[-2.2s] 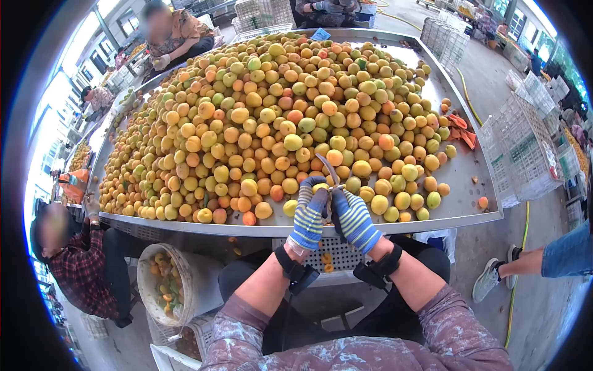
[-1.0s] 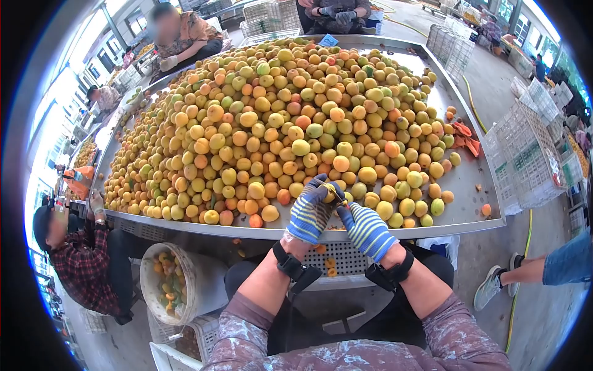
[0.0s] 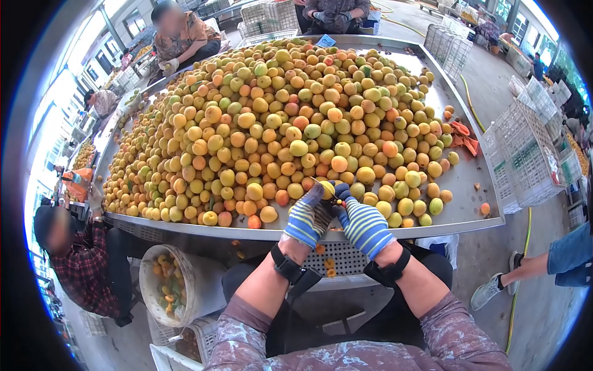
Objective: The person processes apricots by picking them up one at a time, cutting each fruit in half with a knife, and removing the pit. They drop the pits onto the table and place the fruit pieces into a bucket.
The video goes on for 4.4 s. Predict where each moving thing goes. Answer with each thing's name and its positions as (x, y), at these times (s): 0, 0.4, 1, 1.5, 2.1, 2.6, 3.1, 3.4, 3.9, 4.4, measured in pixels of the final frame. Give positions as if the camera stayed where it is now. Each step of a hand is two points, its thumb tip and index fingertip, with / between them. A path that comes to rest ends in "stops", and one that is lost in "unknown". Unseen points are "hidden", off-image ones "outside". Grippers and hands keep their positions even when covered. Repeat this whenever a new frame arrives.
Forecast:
curved knife with red handle: (338, 201) (343, 197) (341, 199) (338, 200) (344, 200) (342, 199) (349, 192) (345, 196) (333, 211) (336, 204)
yellow apricot: (325, 190) (328, 188) (326, 189) (321, 190) (327, 189) (327, 190) (340, 189) hidden hidden hidden
left hand: (316, 182)/(337, 184) (320, 182)/(334, 180) (321, 184)/(329, 179) (326, 185)/(329, 184) (334, 189)/(329, 178) (335, 193)/(326, 179) (333, 194)/(344, 195) (329, 192)/(338, 194) (343, 221)/(348, 216) (327, 195)/(341, 203)
right hand: (338, 209)/(345, 205) (341, 207)/(347, 205) (340, 208)/(349, 208) (338, 209)/(345, 210) (339, 208)/(343, 216) (341, 205)/(342, 220) (345, 197)/(351, 194) (338, 200)/(349, 197) (331, 216)/(339, 208) (331, 218)/(339, 199)

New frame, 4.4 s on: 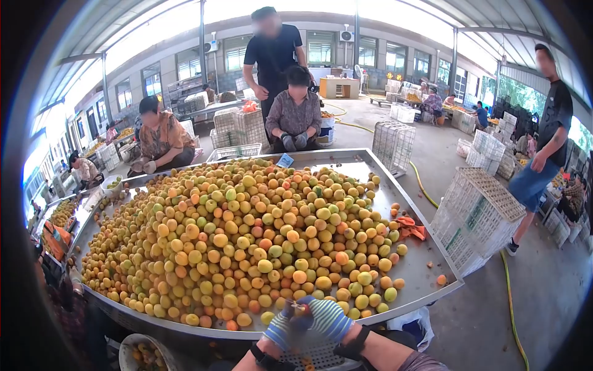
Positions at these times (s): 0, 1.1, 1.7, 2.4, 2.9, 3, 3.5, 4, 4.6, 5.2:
curved knife with red handle: (297, 308) (320, 283) (334, 275) (341, 271) (335, 267) (319, 281) (333, 273) (335, 272) (341, 278) (306, 302)
yellow apricot: hidden (296, 303) (317, 317) (318, 314) (305, 305) (301, 304) (315, 316) (314, 315) (316, 308) (303, 314)
left hand: (290, 302)/(302, 307) (292, 302)/(295, 295) (303, 298)/(322, 306) (310, 299)/(321, 307) (288, 292)/(308, 300) (284, 291)/(306, 296) (303, 299)/(322, 304) (304, 294)/(319, 299) (305, 295)/(320, 307) (286, 293)/(312, 305)
right hand: (294, 318)/(300, 304) (308, 289)/(309, 287) (320, 277)/(319, 285) (334, 269)/(334, 286) (324, 272)/(326, 284) (311, 285)/(312, 288) (322, 275)/(320, 284) (330, 269)/(327, 285) (335, 271)/(334, 287) (302, 310)/(302, 300)

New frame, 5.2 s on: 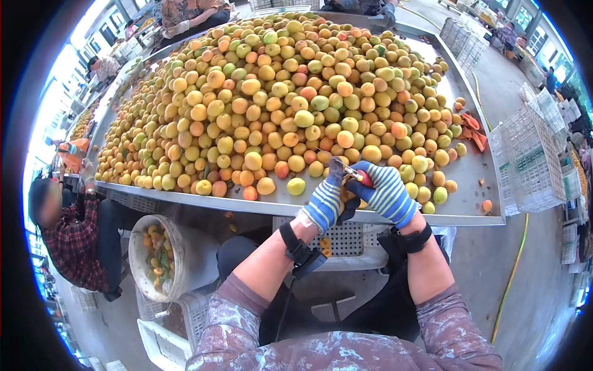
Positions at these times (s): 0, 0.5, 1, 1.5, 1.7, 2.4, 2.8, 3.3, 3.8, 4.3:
curved knife with red handle: (353, 173) (362, 167) (369, 162) (356, 163) (351, 167) (356, 170) (358, 171) (357, 167) (348, 178) (352, 180)
yellow apricot: (346, 190) (339, 232) hidden hidden hidden hidden hidden hidden hidden hidden
green-yellow apricot: (296, 186) (296, 186) (296, 186) (313, 170) (328, 174) (339, 176) (343, 176) (336, 164) (333, 163) (338, 167)
left hand: (330, 155)/(358, 180) (342, 199)/(359, 215) (342, 226)/(343, 221) (310, 163)/(316, 160) (316, 165)/(331, 161) (327, 161)/(344, 164) (334, 161)/(347, 164) (322, 152)/(339, 150) (321, 150)/(333, 145) (325, 152)/(342, 154)
right hand: (347, 185)/(349, 170) (345, 180)/(350, 176) (364, 171)/(371, 166) (353, 173)/(355, 170) (354, 175)/(346, 178) (357, 178)/(352, 181) (358, 176)/(352, 183) (366, 168)/(361, 195) (349, 185)/(350, 193) (351, 188)/(355, 189)

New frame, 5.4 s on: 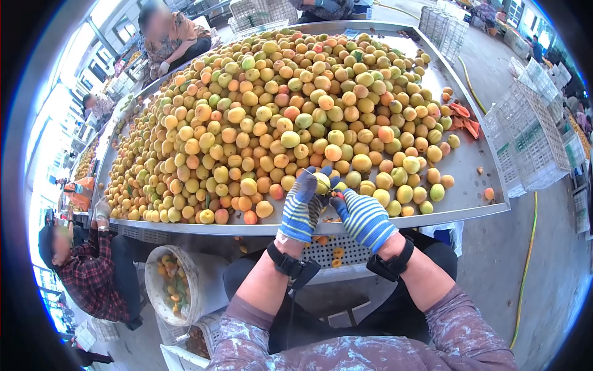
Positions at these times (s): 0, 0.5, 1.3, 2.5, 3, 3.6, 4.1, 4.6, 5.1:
curved knife with red handle: (334, 194) (332, 195) (334, 187) (330, 191) (348, 174) (343, 173) (338, 195) stops
green-yellow apricot: (320, 183) (317, 183) (318, 180) (317, 180) (322, 181) (336, 191) (318, 183) (323, 186) (317, 184)
left hand: (316, 180)/(321, 169) (323, 179)/(326, 173) (332, 184)/(305, 153) (326, 186)/(313, 173) (318, 180)/(321, 175) (311, 181)/(337, 187) (299, 178)/(320, 179) (307, 176)/(318, 180) (321, 182)/(323, 181)
right hand: (334, 201)/(343, 198) (331, 201)/(334, 212) (338, 193)/(344, 222) (330, 200)/(331, 218) (341, 184)/(344, 182) (336, 192)/(339, 178) (342, 200)/(341, 203) (342, 204)/(344, 202) (337, 205)/(343, 210)

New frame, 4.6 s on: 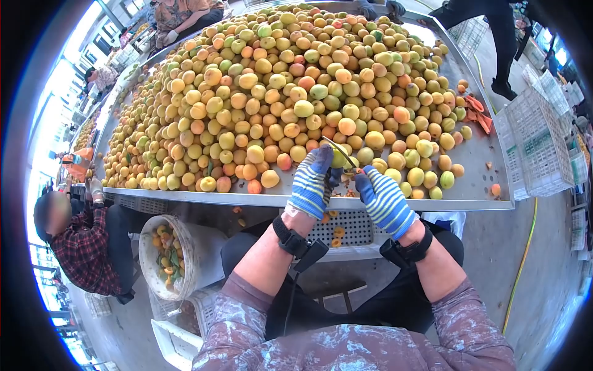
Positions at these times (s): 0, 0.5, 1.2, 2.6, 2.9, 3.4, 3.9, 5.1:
curved knife with red handle: (355, 171) (352, 172) (351, 169) (373, 157) (355, 167) (348, 167) (348, 174) (402, 124)
green-yellow apricot: (338, 157) (332, 155) (330, 154) hidden hidden hidden hidden (340, 174)
left hand: (323, 145)/(333, 150) (337, 152)/(337, 152) (344, 157)/(322, 139) (350, 161)/(354, 165) (334, 161)/(346, 168) (339, 166)/(341, 170) (344, 169)/(348, 170) (323, 147)/(347, 163)
right hand: (356, 178)/(357, 176) (350, 178)/(355, 185) (352, 176)/(355, 180) (366, 171)/(375, 161) (350, 179)/(364, 172) (344, 177)/(358, 170) (342, 182)/(354, 175) (383, 128)/(380, 142)

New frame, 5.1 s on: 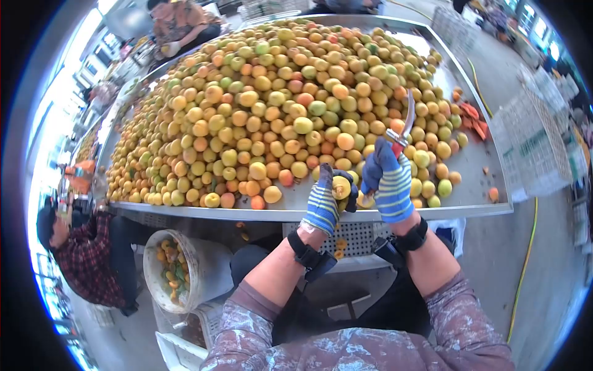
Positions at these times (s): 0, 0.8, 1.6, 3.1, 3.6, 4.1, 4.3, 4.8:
curved knife with red handle: (397, 138) (393, 145) (411, 145) (426, 146) (434, 147) (425, 146) (424, 153) (422, 148)
green-yellow apricot: (340, 187) (363, 206) (368, 199) (357, 185) (370, 193) (370, 196) (368, 196) (365, 190)
left hand: (323, 162)/(346, 177) (348, 168)/(370, 180) (360, 166)/(377, 185) (341, 162)/(360, 175) (361, 173)/(371, 178) (370, 180)/(374, 176) (367, 181)/(369, 176) (346, 165)/(363, 180)
right hand: (379, 143)/(377, 156) (380, 142)/(376, 164) (395, 142)/(397, 165) (413, 134)/(407, 158) (419, 138)/(411, 155) (412, 136)/(409, 158) (416, 138)/(413, 164) (411, 138)/(403, 158)

